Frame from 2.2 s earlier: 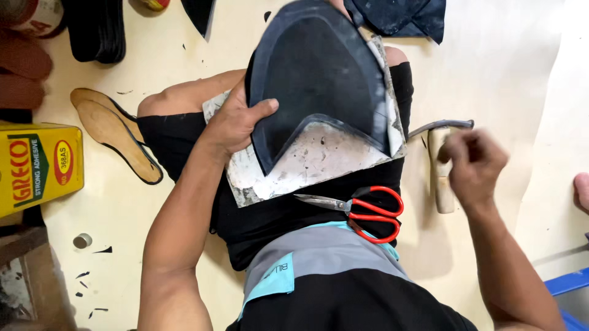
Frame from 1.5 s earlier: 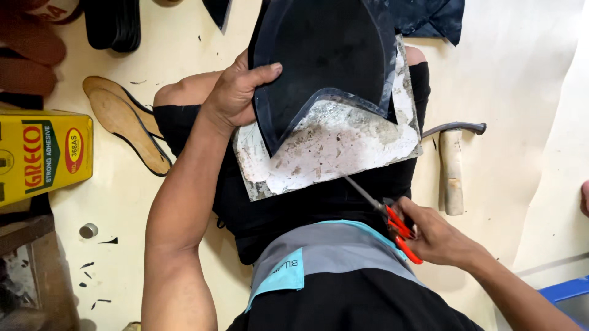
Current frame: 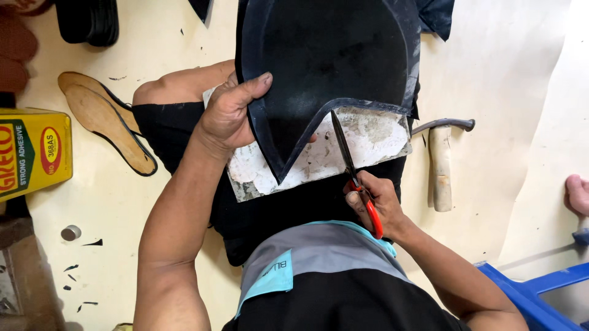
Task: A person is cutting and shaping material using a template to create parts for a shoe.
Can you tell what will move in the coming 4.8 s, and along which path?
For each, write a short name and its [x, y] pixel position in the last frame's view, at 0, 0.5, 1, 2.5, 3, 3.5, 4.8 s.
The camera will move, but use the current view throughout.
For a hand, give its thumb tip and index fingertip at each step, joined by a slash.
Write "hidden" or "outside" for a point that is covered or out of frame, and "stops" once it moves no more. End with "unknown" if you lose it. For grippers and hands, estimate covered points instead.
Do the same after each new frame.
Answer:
right hand: [348, 190]/[350, 198] [347, 188]/[351, 196] [351, 191]/[345, 187] [351, 190]/[345, 187] [348, 192]/[347, 189] [350, 191]/[344, 184] [349, 186]/[357, 185]

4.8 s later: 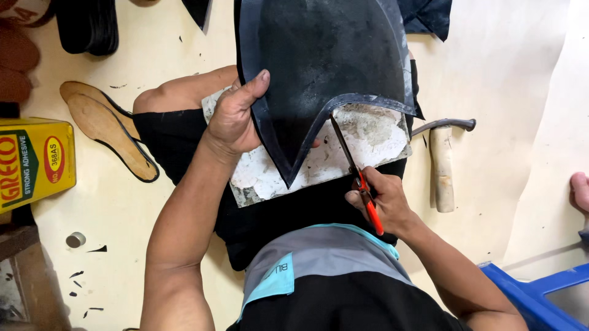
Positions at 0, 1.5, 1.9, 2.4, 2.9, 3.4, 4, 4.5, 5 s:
black leather shoe upper with lining: [324, 58] [321, 56] [308, 54] [307, 59] [291, 79] [296, 139] [278, 121] [304, 97] [313, 116]
red-handled scissors: [362, 183] [365, 179] [359, 183] [358, 187] [368, 215] [373, 213] stops
left hand: [273, 79]/[285, 60] [272, 78]/[283, 59] [266, 73]/[276, 57] [264, 76]/[274, 62] [242, 99]/[246, 76] [242, 149]/[261, 104] [187, 109]/[228, 85] [210, 133]/[240, 111] [248, 149]/[255, 123]
right hand: [348, 190]/[357, 189] [354, 185]/[355, 188] [346, 191]/[350, 187] [348, 192]/[356, 196] [381, 226]/[386, 207] [403, 93]/[309, 76] [332, 121]/[314, 74] [376, 48]/[373, 16] [367, 63]/[361, 58]

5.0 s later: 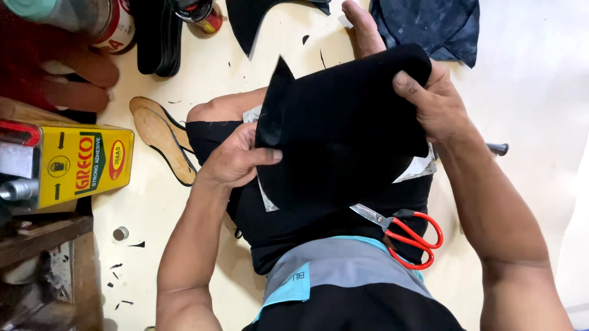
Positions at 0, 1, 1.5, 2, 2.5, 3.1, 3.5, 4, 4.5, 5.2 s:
black leather shoe upper with lining: [341, 129] [335, 138] [336, 149] [338, 151] [337, 158] [340, 146] [344, 144] [333, 136] [324, 124] [333, 127]
left hand: [281, 154]/[289, 133] [286, 161]/[298, 158] [334, 206]/[334, 207] [348, 232]/[327, 174] [310, 233]/[307, 232] [297, 189]/[289, 175] [324, 203]/[337, 176] [276, 149]/[272, 149] [279, 115]/[268, 116] [306, 146]/[307, 123]
right hand: [391, 84]/[387, 80] [372, 181]/[371, 180] [392, 194]/[357, 158] [379, 152]/[355, 140] [376, 149]/[355, 134] [410, 150]/[366, 151] [413, 148]/[365, 143] [398, 174]/[366, 150] [382, 157]/[400, 165] [367, 134]/[363, 111]

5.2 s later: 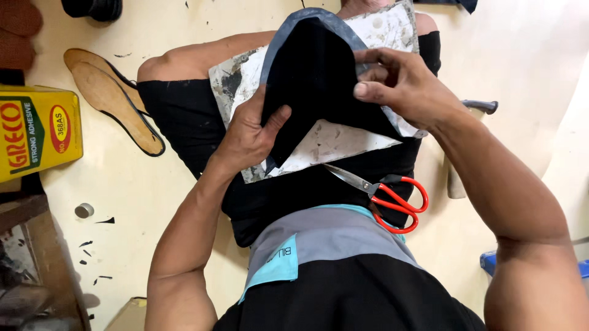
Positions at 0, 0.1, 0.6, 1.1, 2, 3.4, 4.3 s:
black leather shoe upper with lining: [318, 83] [313, 80] [314, 72] [315, 79] [297, 98] [303, 71] [320, 62]
left hand: [287, 108]/[286, 79] [286, 105]/[287, 73] [296, 148]/[263, 76] [257, 149]/[269, 140] [267, 148]/[258, 109] [267, 86]/[266, 72] [298, 100]/[283, 86]
right hand: [358, 91]/[353, 63] [334, 86]/[334, 48] [341, 61]/[355, 63] [381, 81]/[354, 59] [277, 89]/[290, 83] [345, 63]/outside [338, 104]/[352, 102]

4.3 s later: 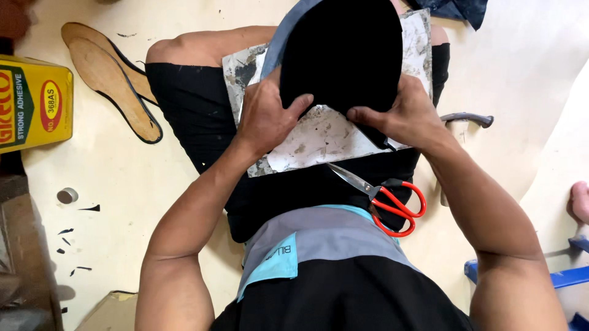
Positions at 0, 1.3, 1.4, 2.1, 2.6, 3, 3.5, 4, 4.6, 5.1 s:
black leather shoe upper with lining: [338, 60] [333, 67] [333, 68] [337, 68] [336, 68] [335, 70] [339, 70] [337, 64] [343, 65] [343, 77]
left hand: [313, 96]/[298, 81] [308, 89]/[292, 59] [324, 97]/[294, 60] [313, 83]/[292, 76] [314, 79]/[291, 79] [312, 81]/[293, 59] [315, 79]/[293, 79] [311, 87]/[301, 57] [321, 89]/[304, 78] [324, 102]/[304, 90]
right hand: [351, 104]/[366, 103] [345, 95]/[369, 96] [341, 102]/[365, 93] [354, 109]/[360, 95] [365, 102]/[387, 105] [370, 96]/[389, 105] [369, 97]/[387, 108] [353, 97]/[382, 103] [350, 92]/[387, 102] [354, 114]/[380, 119]

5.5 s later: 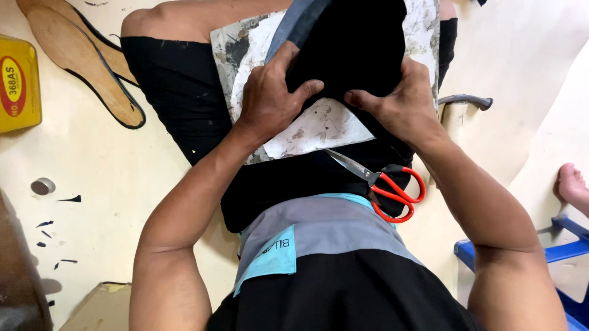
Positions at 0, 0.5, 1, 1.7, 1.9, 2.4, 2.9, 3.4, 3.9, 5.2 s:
black leather shoe upper with lining: [346, 55] [345, 54] [342, 53] [342, 53] [340, 52] [338, 51] [337, 51] [325, 56] [326, 54] [336, 57]
left hand: [324, 78]/[297, 62] [328, 89]/[298, 44] [315, 77]/[309, 66] [318, 77]/[287, 75] [316, 76]/[287, 75] [316, 74]/[299, 61] [316, 76]/[288, 47] [350, 120]/[359, 103] [350, 151]/[341, 94] [349, 156]/[343, 87]
right hand: [346, 98]/[362, 70] [345, 92]/[365, 52] [349, 86]/[378, 88] [342, 81]/[373, 88] [342, 82]/[373, 83] [343, 81]/[374, 84] [342, 84]/[364, 80] [350, 78]/[380, 77] [346, 78]/[372, 53] [367, 95]/[401, 62]

